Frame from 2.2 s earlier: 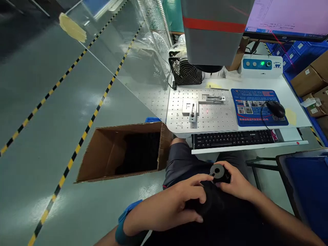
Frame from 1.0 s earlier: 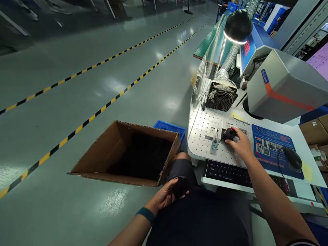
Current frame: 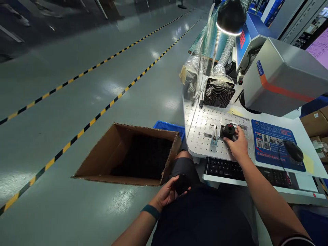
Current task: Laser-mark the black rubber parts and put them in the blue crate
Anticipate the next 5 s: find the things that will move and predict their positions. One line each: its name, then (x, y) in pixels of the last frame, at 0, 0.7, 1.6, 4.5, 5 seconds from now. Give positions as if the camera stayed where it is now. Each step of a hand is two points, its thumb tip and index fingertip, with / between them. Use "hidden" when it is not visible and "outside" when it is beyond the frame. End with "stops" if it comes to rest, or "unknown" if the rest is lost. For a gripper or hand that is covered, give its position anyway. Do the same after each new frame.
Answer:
black round rubber part: (229, 132) (229, 132) (230, 132) outside outside
right hand: (224, 138)/(236, 126) (226, 137)/(235, 128) (238, 183)/(235, 172) outside outside

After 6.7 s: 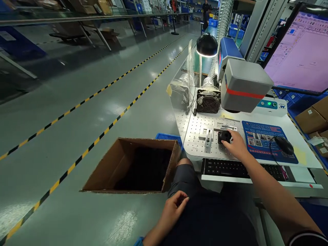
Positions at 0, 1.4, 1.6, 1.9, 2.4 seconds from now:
right hand: (223, 141)/(226, 130) (219, 138)/(225, 129) (221, 140)/(229, 130) (234, 169)/(233, 158) (232, 178)/(229, 167)

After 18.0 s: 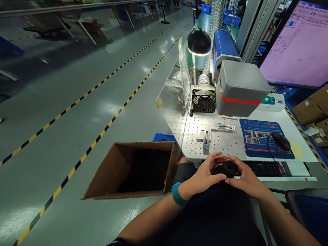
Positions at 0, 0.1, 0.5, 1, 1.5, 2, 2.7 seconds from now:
black round rubber part: (225, 169) (225, 170) (218, 136) (217, 134) stops
left hand: (225, 178)/(223, 154) (222, 175)/(220, 153) (185, 194)/(187, 190) (179, 187)/(183, 187) unknown
right hand: (226, 179)/(223, 160) (224, 179)/(219, 161) (213, 137)/(221, 133) (216, 139)/(219, 135) (216, 139)/(221, 131) (233, 176)/(229, 171) (232, 167)/(229, 162)

